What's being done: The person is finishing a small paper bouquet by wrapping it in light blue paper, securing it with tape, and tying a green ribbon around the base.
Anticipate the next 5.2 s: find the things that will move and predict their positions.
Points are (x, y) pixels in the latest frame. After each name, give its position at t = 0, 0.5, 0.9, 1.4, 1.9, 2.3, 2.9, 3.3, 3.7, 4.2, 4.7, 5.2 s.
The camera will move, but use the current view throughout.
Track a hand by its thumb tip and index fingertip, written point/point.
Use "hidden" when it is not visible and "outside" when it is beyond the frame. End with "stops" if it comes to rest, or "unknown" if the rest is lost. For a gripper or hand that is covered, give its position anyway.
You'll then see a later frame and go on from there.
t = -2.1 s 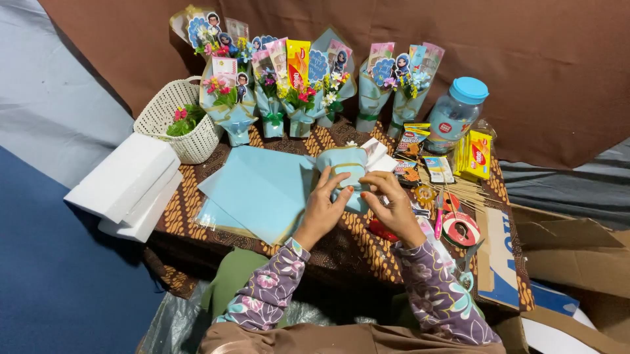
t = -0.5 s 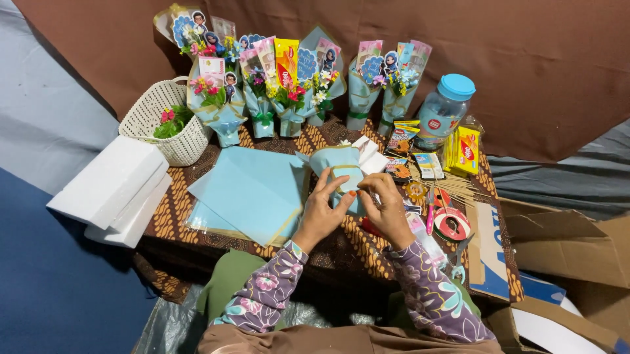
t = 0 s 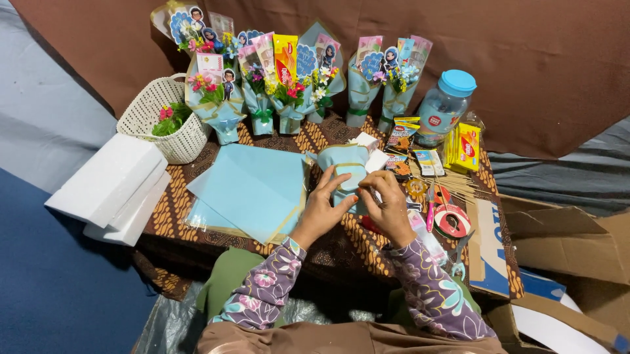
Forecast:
light blue paper-wrapped money bouquet: (345, 169) (348, 170) (336, 146) (324, 135) (384, 148) (380, 164) (386, 163) (387, 163) (387, 162) (388, 163) (386, 158) (385, 157)
red tape dispenser: (371, 224) (371, 224) (371, 224) (380, 220) (379, 228) (371, 242) (383, 235) (389, 232) stops
left hand: (356, 196)/(350, 173) (357, 191)/(352, 174) (330, 176)/(326, 157) (328, 178)/(321, 158) (394, 192)/(390, 176) (391, 208)/(391, 194) (400, 206)/(401, 191) (398, 207)/(400, 193) (398, 208)/(400, 193) (397, 207)/(399, 193) (397, 196)/(393, 180) (401, 200)/(396, 183)
right hand: (362, 189)/(360, 184) (363, 190)/(361, 185) (427, 185)/(431, 173) (399, 229)/(394, 221) (387, 237)/(386, 237) (376, 243)/(375, 244) (385, 230)/(387, 236) (403, 228)/(402, 234) (400, 236)/(407, 242) (401, 237)/(409, 242) (413, 213)/(412, 211) (402, 205)/(401, 208)

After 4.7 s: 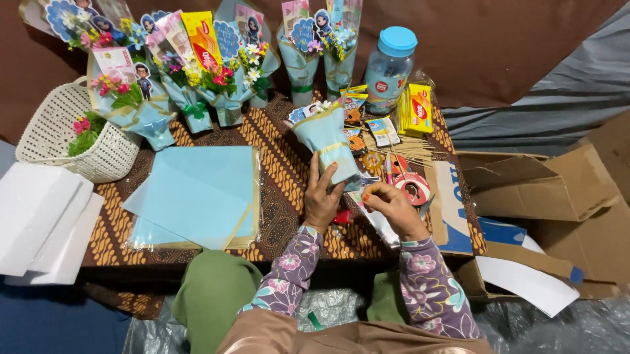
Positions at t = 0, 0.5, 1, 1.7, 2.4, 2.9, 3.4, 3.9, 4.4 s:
light blue paper-wrapped money bouquet: (326, 142) (323, 142) (319, 132) (320, 137) (312, 138) (307, 135) (308, 135) (305, 128) (316, 139)
left hand: (344, 180)/(338, 164) (347, 185)/(339, 169) (347, 188)/(345, 172) (342, 189)/(339, 170) (340, 184)/(331, 166) (340, 184)/(330, 167) (340, 183)/(329, 165) (342, 185)/(329, 167) (330, 177)/(319, 156)
right hand: (363, 197)/(362, 194) (349, 191)/(349, 193) (350, 187)/(353, 196) (350, 187)/(352, 189) (346, 195)/(347, 183) (347, 192)/(344, 185) (347, 192)/(363, 177) (346, 190)/(364, 177) (348, 186)/(354, 166)

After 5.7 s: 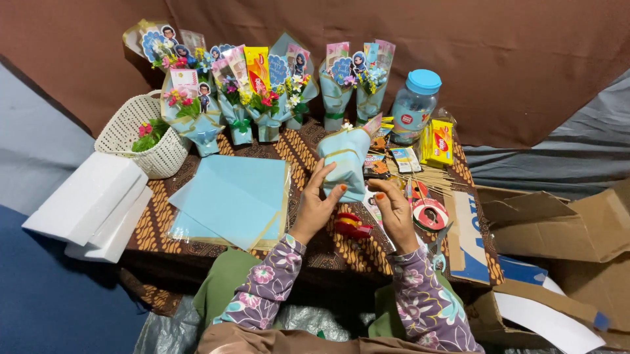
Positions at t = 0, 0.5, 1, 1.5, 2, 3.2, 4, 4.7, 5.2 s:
light blue paper-wrapped money bouquet: (345, 159) (311, 156) (325, 145) (343, 154) (341, 155) (350, 149) (342, 148) (341, 144) (336, 138)
left hand: (345, 186)/(335, 162) (314, 187)/(303, 163) (346, 192)/(341, 173) (361, 201)/(365, 186) (357, 199)/(363, 183) (360, 180)/(348, 160) (365, 194)/(356, 172) (361, 190)/(351, 170) (360, 190)/(350, 171)
right hand: (377, 194)/(369, 181) (371, 200)/(374, 191) (366, 231)/(361, 226) (361, 233)/(361, 234) (375, 230)/(376, 237) (378, 199)/(375, 193) (369, 198)/(371, 198) (369, 200)/(369, 192) (380, 199)/(371, 196)

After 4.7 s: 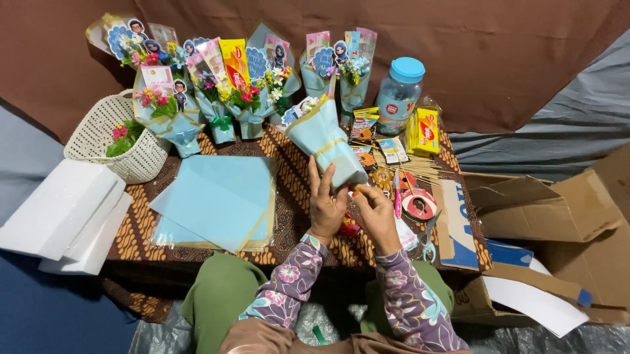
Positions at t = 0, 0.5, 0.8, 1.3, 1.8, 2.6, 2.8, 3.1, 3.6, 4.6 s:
light blue paper-wrapped money bouquet: (323, 139) (317, 133) (306, 128) (320, 134) (344, 147) (336, 150) (319, 144) (309, 128) (305, 130) (302, 166)
left hand: (346, 185)/(334, 165) (344, 185)/(334, 167) (330, 176)/(315, 156) (335, 180)/(320, 158) (343, 187)/(329, 161) (338, 242)/(333, 204) (323, 228)/(295, 183) (297, 195)/(263, 159) (287, 173)/(274, 154) (296, 217)/(285, 216)
right hand: (354, 195)/(354, 187) (366, 193)/(356, 191) (368, 191)/(360, 183) (354, 189)/(353, 187) (361, 184)/(363, 181) (342, 199)/(341, 176) (325, 196)/(327, 168) (315, 185)/(320, 157) (304, 186)/(307, 158) (309, 213)/(318, 189)

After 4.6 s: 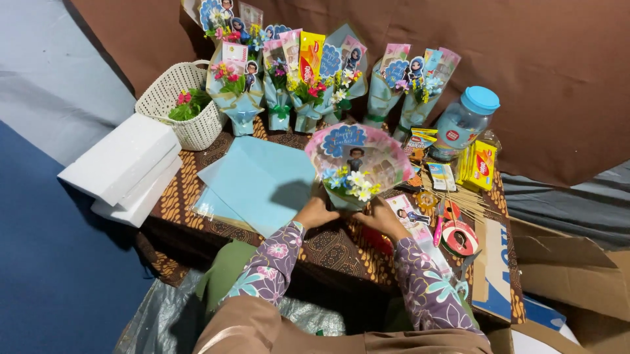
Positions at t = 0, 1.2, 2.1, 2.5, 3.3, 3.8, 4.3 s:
red tape dispenser: (375, 238) (375, 238) (375, 238) (379, 236) (384, 244) (383, 242) (391, 238)
left hand: (339, 220)/(326, 216) (348, 223)/(334, 198) (356, 222)/(340, 184) (356, 217)/(345, 184) (320, 241)/(309, 206) (314, 249)/(307, 256) (341, 238)/(325, 211)
right hand: (352, 219)/(365, 198) (356, 214)/(355, 200) (356, 220)/(366, 213) (373, 236)/(385, 209) (430, 267)/(441, 252) (379, 260)/(398, 239) (391, 253)/(402, 243)

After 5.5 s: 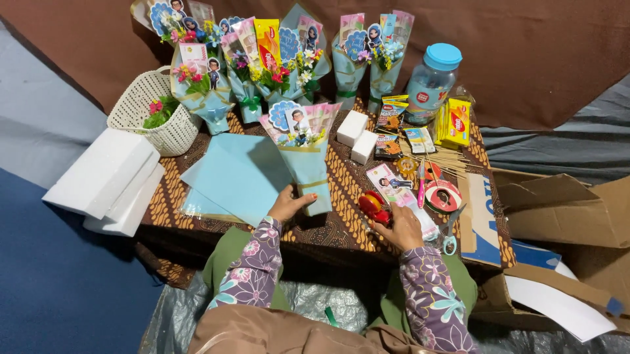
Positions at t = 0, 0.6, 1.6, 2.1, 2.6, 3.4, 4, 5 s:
light blue paper-wrapped money bouquet: (304, 157) (303, 173) (306, 169) stops
red tape dispenser: (373, 207) (373, 206) (362, 197) stops
green ribbon spool with red and white label: (443, 197) (443, 197) (442, 192) (439, 195) (425, 193) (430, 194) (450, 182) (429, 202)
left hand: (313, 196)/(301, 193) (320, 199)/(308, 202) (283, 193)/(273, 189) (291, 195)/(283, 186) (292, 198)/(286, 187) (247, 200)/(240, 189) (240, 195)/(236, 189) (251, 195)/(245, 186)
right hand: (372, 227)/(392, 204) (375, 225)/(387, 211) (422, 201)/(429, 191) (434, 208)/(440, 201) (424, 207)/(431, 193) (427, 208)/(438, 204) (441, 194)/(442, 191) (427, 167)/(439, 167)

